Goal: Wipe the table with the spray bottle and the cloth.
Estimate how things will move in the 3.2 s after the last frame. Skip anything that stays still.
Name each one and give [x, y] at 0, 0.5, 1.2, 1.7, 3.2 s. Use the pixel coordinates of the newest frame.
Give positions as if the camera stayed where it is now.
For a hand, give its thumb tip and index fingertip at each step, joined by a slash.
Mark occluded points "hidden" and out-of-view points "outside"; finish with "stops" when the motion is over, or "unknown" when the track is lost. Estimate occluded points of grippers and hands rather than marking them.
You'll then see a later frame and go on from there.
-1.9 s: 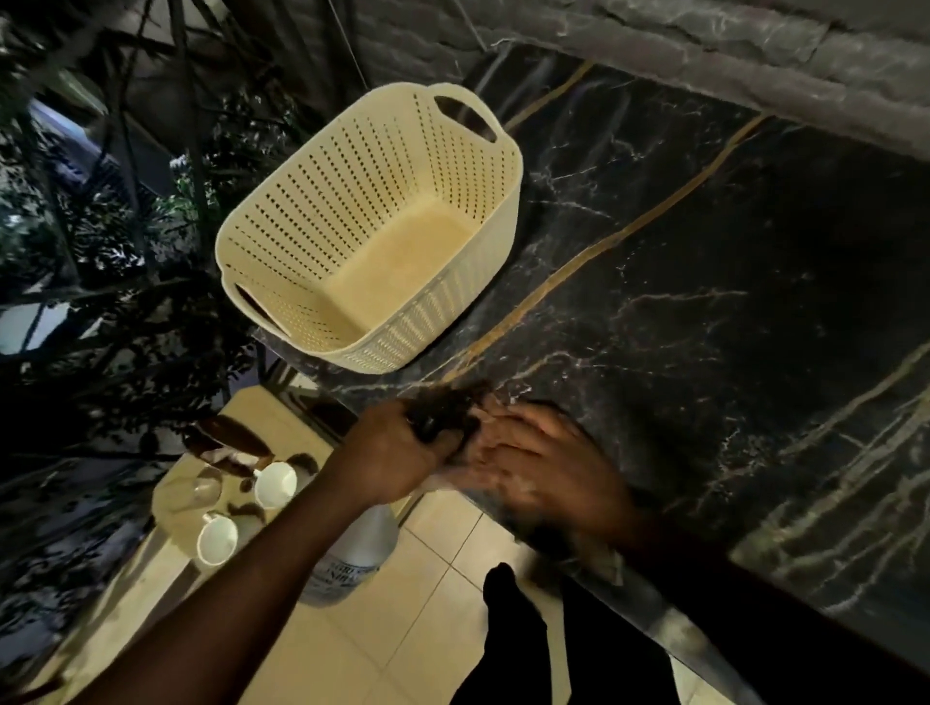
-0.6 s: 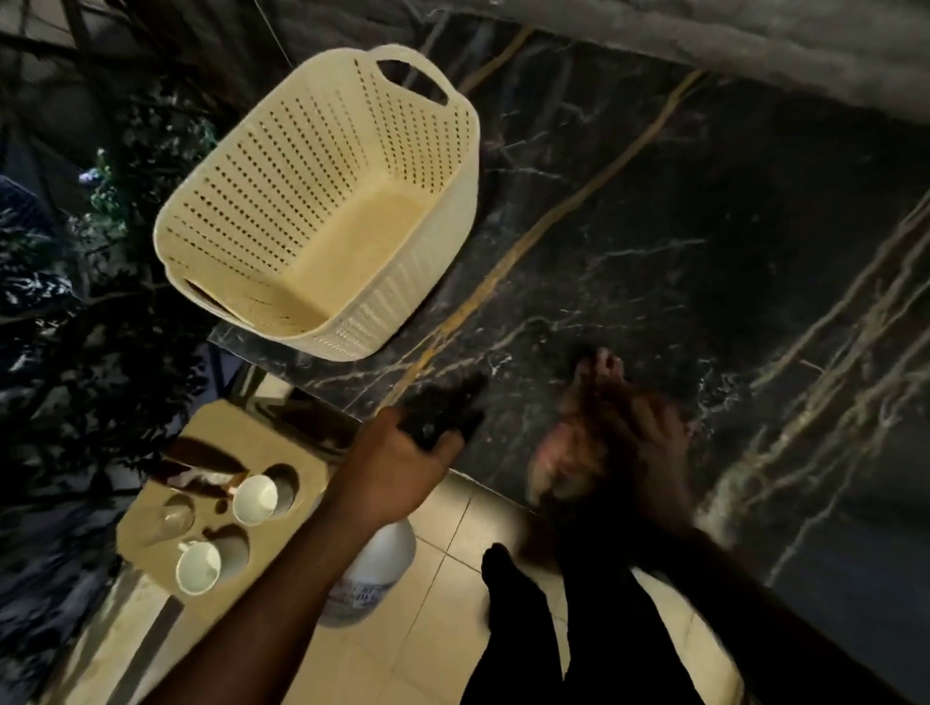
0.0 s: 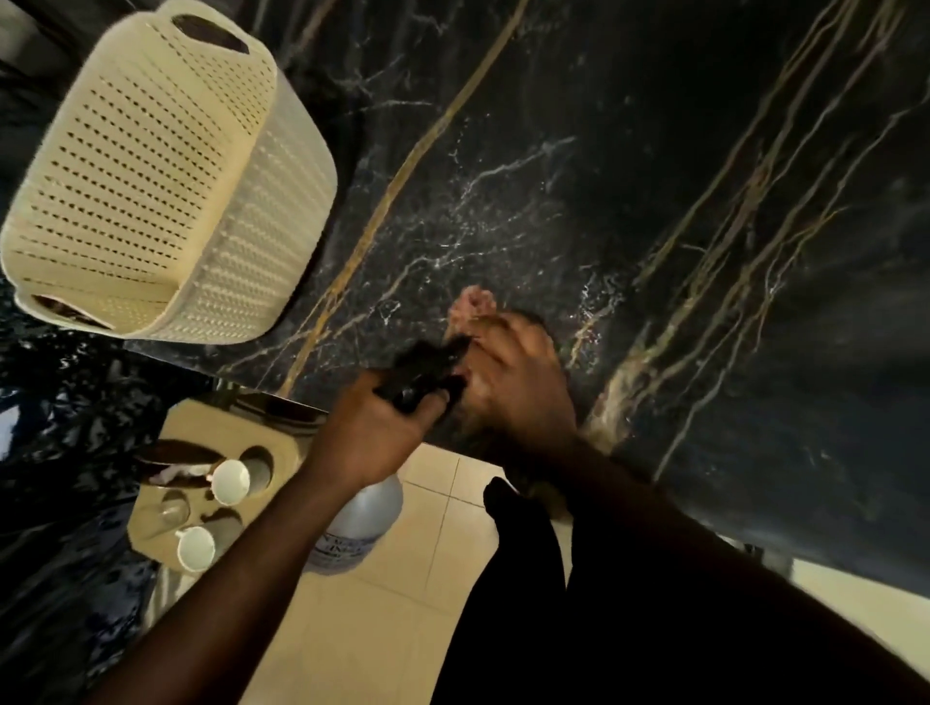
white spray bottle with black trigger: [366, 497] [439, 486] [268, 444] [248, 258] outside
red checked cloth: [477, 342] [580, 309] [463, 336] [435, 241] outside
left hand: [446, 390]/[432, 384] [518, 378]/[497, 380] [373, 293]/[368, 321] [357, 108]/[350, 148] outside
right hand: [457, 387]/[460, 352] [571, 344]/[574, 307] [464, 364]/[456, 332] [430, 252]/[444, 226] [384, 10]/outside

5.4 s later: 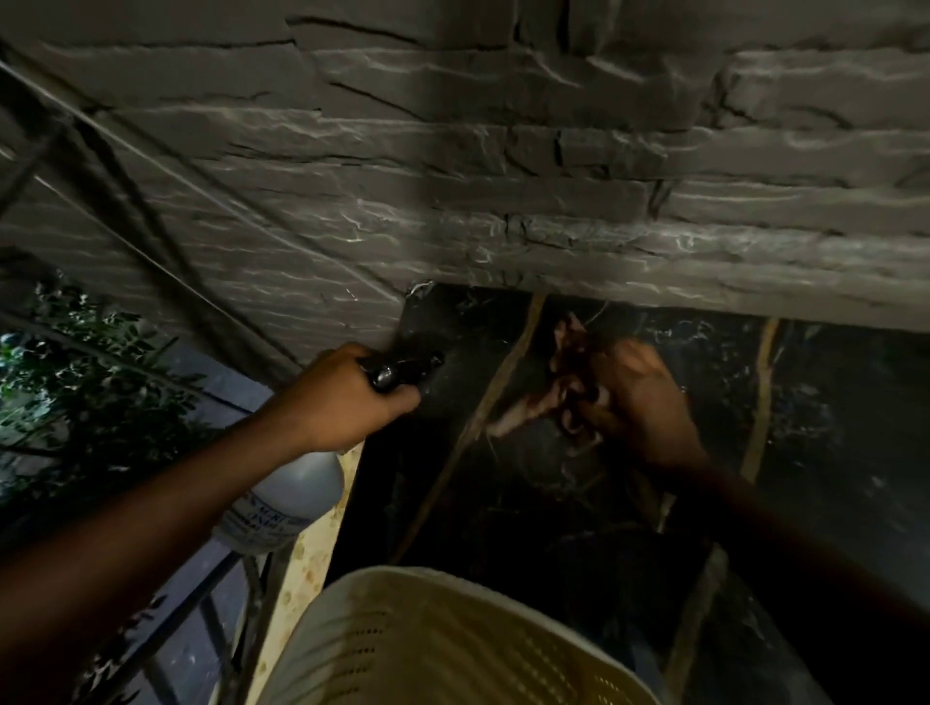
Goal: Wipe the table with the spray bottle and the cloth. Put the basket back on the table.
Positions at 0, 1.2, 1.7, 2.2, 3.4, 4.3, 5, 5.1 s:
white spray bottle with black trigger: [302, 477] [542, 414] [847, 537] outside outside stops
red checked cloth: [573, 390] [639, 522] [834, 658] outside outside stops
cream perforated plastic basket: [450, 647] [450, 647] [450, 647] [450, 647] [450, 647] [443, 650] [599, 257] [657, 278]
left hand: [424, 392]/[399, 405] [702, 330]/[655, 347] outside outside outside outside [517, 161]/[464, 6] [681, 183]/[644, 50]
right hand: [576, 403]/[571, 371] [675, 565]/[664, 507] outside/[898, 679] outside outside [523, 671]/[505, 610] outside outside

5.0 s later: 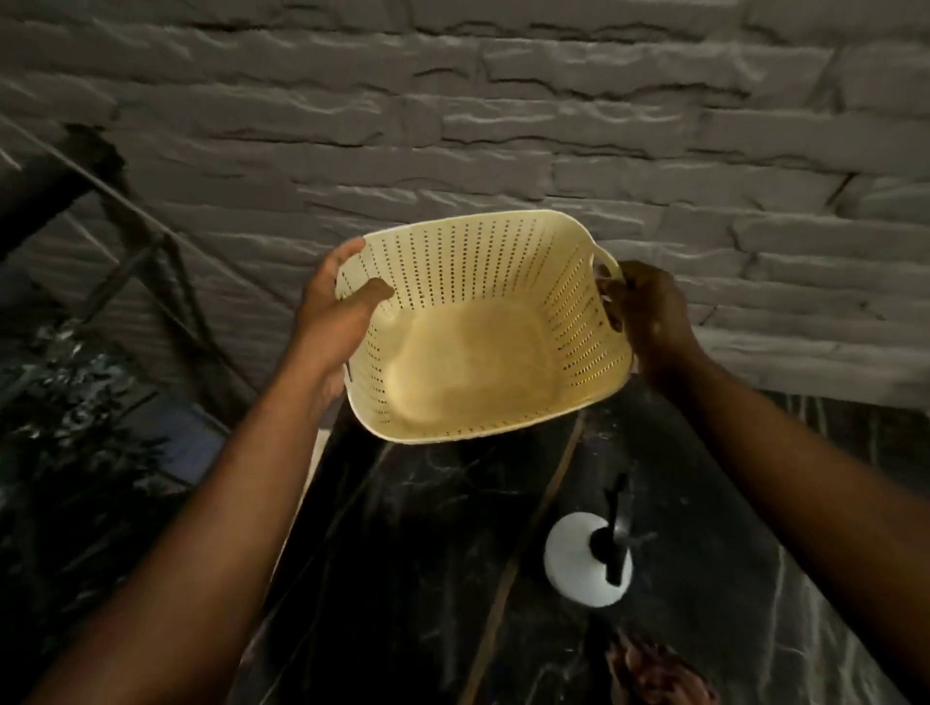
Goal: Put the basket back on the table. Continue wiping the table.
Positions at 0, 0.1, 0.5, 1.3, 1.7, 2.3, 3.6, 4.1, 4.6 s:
white spray bottle with black trigger: [593, 552] [593, 552] [593, 552] [593, 552] [602, 549] [559, 620] outside outside outside
red checked cloth: [657, 676] [657, 676] [657, 676] [657, 676] outside [638, 702] [405, 517] [361, 513] [349, 573]
cream perforated plastic basket: [485, 327] [529, 341] [635, 411] stops
left hand: [385, 289]/[371, 242] [453, 296]/[440, 251] [601, 347]/[591, 311] [667, 544]/[621, 460] [654, 589]/[606, 488] [610, 560]/[583, 519] [292, 613]/[285, 655] [280, 615]/[270, 654] [270, 656]/[258, 691]
right hand: [603, 271]/[589, 293] [655, 290]/[640, 308] [784, 392]/[765, 394] [693, 579]/[709, 524] outside/[637, 643] outside/[633, 639] [344, 525]/[350, 487] [300, 517]/[298, 491] [253, 595]/[257, 570]

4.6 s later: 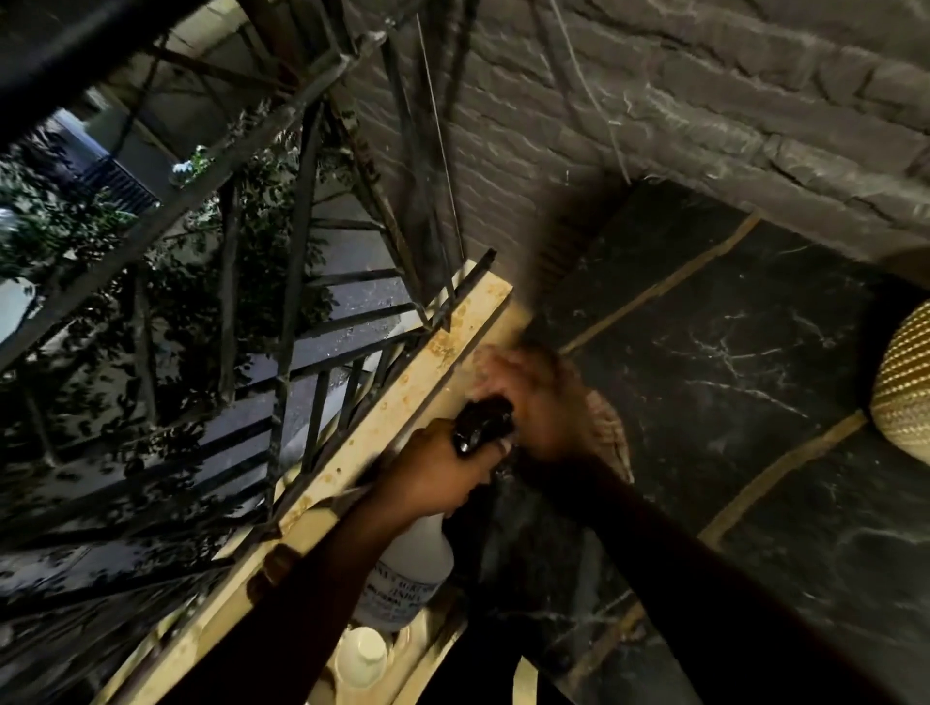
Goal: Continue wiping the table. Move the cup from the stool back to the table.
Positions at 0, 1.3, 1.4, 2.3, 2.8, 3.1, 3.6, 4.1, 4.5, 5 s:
white spray bottle with black trigger: [414, 552] outside outside outside [690, 606] [677, 579] [604, 521] [494, 488] [476, 497] [476, 497]
red checked cloth: [549, 407] [689, 502] [700, 509] [891, 605] [760, 683] [728, 623] [710, 608] [606, 571] [597, 576] [597, 576]
cream perforated plastic basket: [905, 385] [905, 385] [905, 385] [905, 385] [905, 385] [905, 385] [905, 385] [905, 385] [905, 385] outside
left hand: [513, 440]/[485, 464] [591, 650]/[570, 646] [640, 661]/[589, 618] [738, 606]/[726, 643] [774, 574]/[797, 573] [770, 599]/[730, 506] [639, 603]/[603, 504] [530, 579]/[480, 469] [463, 448]/[484, 373] outside

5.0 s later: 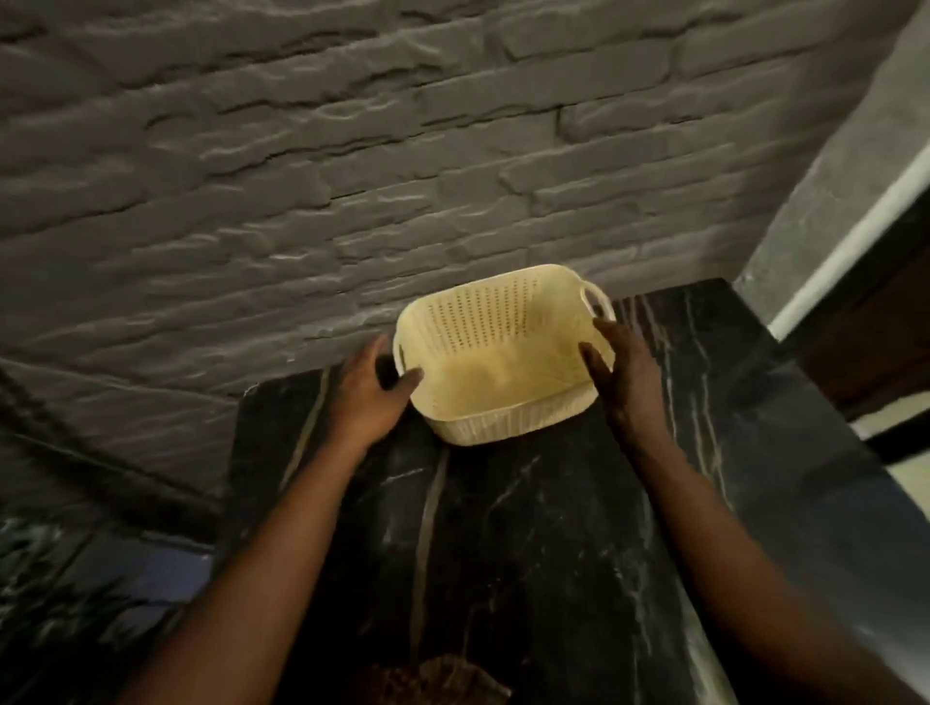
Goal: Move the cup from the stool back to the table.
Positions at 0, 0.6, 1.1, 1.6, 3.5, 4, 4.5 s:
cream perforated plastic basket: [501, 353] [504, 354] [354, 469] [332, 494] hidden [303, 506] [303, 506]
left hand: [419, 372]/[390, 341] [438, 341]/[414, 321] [261, 477]/[216, 460] [221, 522]/[162, 502] outside outside outside
right hand: [582, 350]/[594, 324] [610, 316]/[602, 310] [425, 457]/[438, 414] [387, 499]/[404, 442] unknown

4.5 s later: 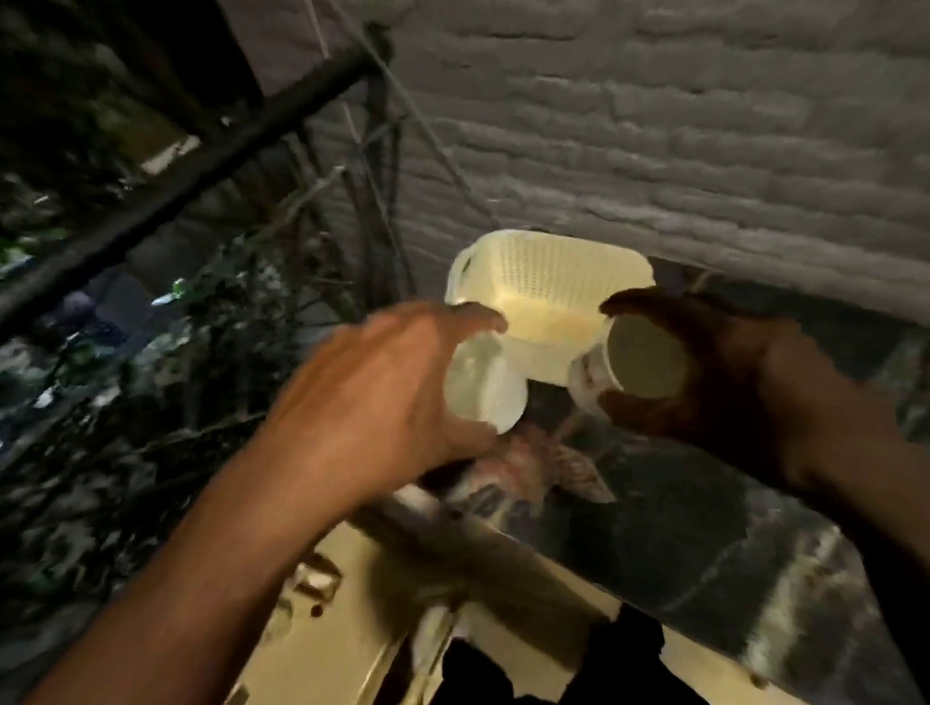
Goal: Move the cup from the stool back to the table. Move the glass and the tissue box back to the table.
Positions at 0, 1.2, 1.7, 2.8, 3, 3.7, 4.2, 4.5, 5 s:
white cup: [628, 366] outside outside stops
white cup: [482, 382] [881, 355] [862, 349] stops
small clear glass: hidden hidden hidden [262, 610] [269, 610] [167, 466] [649, 297] [903, 281] [859, 319]
brown wooden tissue holder: [315, 579] [315, 579] [315, 579] [304, 560] [307, 562] [269, 433] [713, 313] outside outside
left hand: [504, 449]/[520, 320] [919, 368]/outside [784, 329]/[774, 269] [290, 614]/[250, 596] [279, 607]/[260, 594] [195, 487]/[178, 434] [663, 333]/[665, 273] [916, 311]/[900, 264] [868, 340]/[855, 318]
right hand: [582, 404]/[586, 306] outside [814, 297]/[814, 270] [293, 588]/[265, 547] [299, 587]/[281, 549] [231, 451]/[239, 423] [754, 308]/[752, 262] outside outside

